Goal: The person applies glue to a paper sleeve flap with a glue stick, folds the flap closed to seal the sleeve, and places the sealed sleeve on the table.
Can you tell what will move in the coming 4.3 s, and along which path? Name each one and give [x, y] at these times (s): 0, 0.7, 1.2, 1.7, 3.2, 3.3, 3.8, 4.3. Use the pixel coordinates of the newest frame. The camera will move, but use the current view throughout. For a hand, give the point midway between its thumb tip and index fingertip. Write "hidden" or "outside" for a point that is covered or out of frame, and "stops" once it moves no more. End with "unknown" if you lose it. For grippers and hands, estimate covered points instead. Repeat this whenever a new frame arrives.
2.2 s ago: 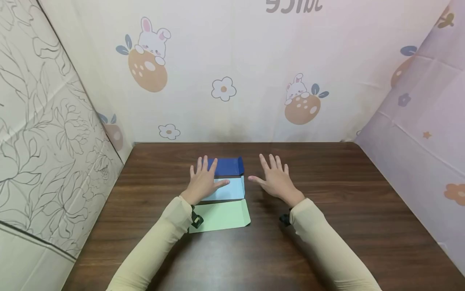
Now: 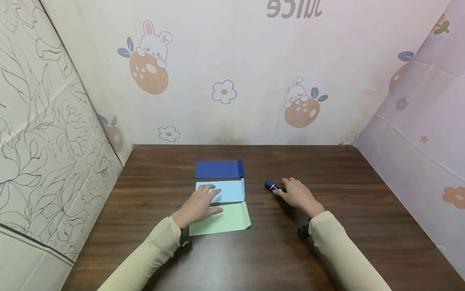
blue and white glue stick: [277, 190] [278, 191] [279, 191] [279, 190] [275, 185] [275, 185] [271, 182] [265, 182]
dark blue glue stick cap: [269, 184] [269, 186] [269, 184] [270, 184] [267, 179] [266, 178] [262, 176] [256, 175]
left hand: [228, 202] [228, 217] [228, 226] stops
right hand: [286, 186] [287, 194] [288, 195] [287, 195] [282, 187] [282, 187] [277, 185] [271, 184]

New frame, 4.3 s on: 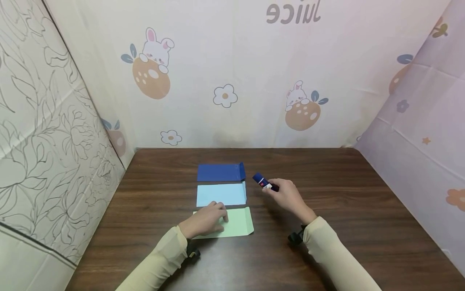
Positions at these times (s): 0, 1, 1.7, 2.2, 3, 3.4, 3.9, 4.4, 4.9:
blue and white glue stick: [266, 184] [259, 187] [254, 190] [252, 194] [248, 197] stops
dark blue glue stick cap: [257, 178] [250, 180] [244, 184] [241, 189] [238, 192] stops
left hand: [232, 227] [232, 200] [236, 188] [243, 184] [248, 190] [250, 195] [249, 195] [246, 192] [249, 194]
right hand: [272, 187] [264, 190] [258, 195] [256, 199] [254, 201] [253, 203] [249, 203] [249, 200] [248, 205]

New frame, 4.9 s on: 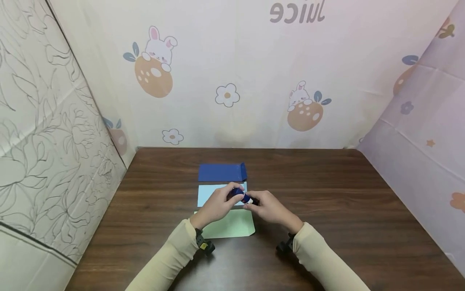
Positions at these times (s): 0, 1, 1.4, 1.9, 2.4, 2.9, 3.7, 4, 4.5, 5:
dark blue glue stick cap: [238, 192] [233, 190] [234, 189] [235, 190] [232, 189] [236, 192] [233, 194] [237, 194] [234, 192] [227, 188]
left hand: [251, 195] [246, 190] [249, 190] [248, 193] [246, 190] [250, 193] [246, 191] [250, 196] [246, 195] [239, 189]

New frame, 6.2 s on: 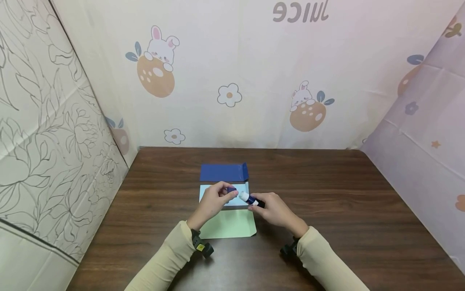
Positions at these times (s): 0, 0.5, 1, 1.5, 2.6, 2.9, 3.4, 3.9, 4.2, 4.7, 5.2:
blue and white glue stick: [251, 200] [251, 200] [252, 200] [253, 201] [255, 200] [256, 199] [259, 197] [266, 192] [269, 190] [273, 186] [273, 187]
dark blue glue stick cap: [231, 190] [231, 191] [232, 193] [231, 193] [232, 193] [233, 192] [235, 189] [241, 188] [246, 190] [255, 196] [262, 204]
left hand: [243, 193] [243, 194] [243, 195] [243, 194] [242, 195] [242, 193] [244, 191] [251, 191] [255, 192] [265, 199] [271, 208]
right hand: [255, 207] [256, 208] [256, 208] [256, 207] [258, 206] [259, 206] [262, 202] [269, 196] [272, 195] [276, 191] [277, 191]

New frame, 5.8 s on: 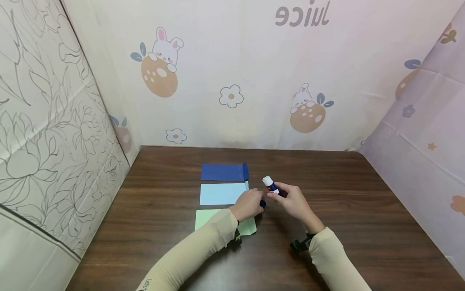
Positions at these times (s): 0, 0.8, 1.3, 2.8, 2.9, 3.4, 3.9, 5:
blue and white glue stick: [272, 187] [274, 186] [273, 187] [264, 193] [263, 194] [259, 197] [255, 199] [251, 202]
left hand: [270, 206] [279, 204] [271, 198] [251, 189] [251, 190] [252, 192] [257, 197] [257, 202]
right hand: [276, 191] [278, 191] [277, 191] [267, 197] [267, 198] [261, 202] [259, 204] [253, 208]

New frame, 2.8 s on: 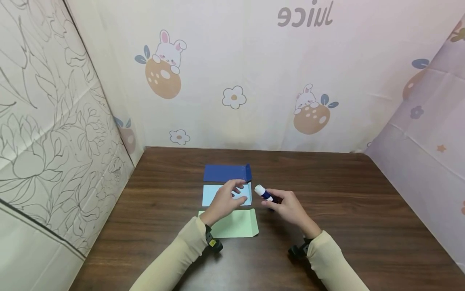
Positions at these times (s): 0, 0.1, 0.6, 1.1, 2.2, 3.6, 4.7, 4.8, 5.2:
blue and white glue stick: [266, 195] [265, 195] [261, 199] [257, 201] [252, 203] [250, 201] stops
left hand: [253, 191] [253, 191] [254, 194] [258, 198] [259, 204] [254, 201] stops
right hand: [269, 199] [269, 199] [263, 204] [260, 206] [255, 209] [259, 208] [264, 208] [264, 208] [263, 213]

